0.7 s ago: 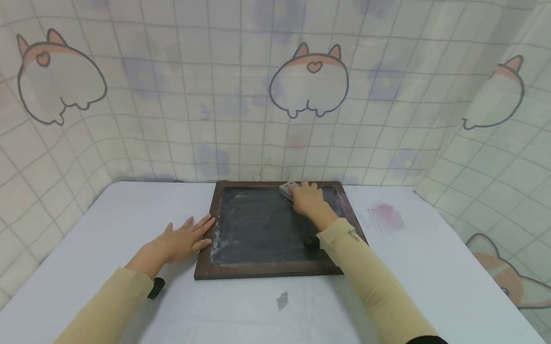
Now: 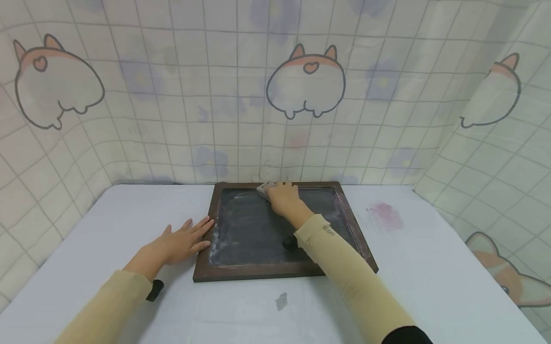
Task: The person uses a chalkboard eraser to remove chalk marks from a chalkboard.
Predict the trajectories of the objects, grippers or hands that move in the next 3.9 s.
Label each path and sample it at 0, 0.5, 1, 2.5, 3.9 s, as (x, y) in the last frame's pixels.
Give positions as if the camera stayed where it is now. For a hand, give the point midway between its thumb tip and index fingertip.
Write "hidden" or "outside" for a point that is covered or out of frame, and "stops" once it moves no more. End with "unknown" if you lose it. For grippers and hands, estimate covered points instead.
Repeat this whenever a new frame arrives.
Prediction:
gray chalkboard eraser: (267, 190) (238, 193) (302, 193) (309, 210) hidden
right hand: (268, 194) (242, 196) (301, 194) (311, 211) unknown

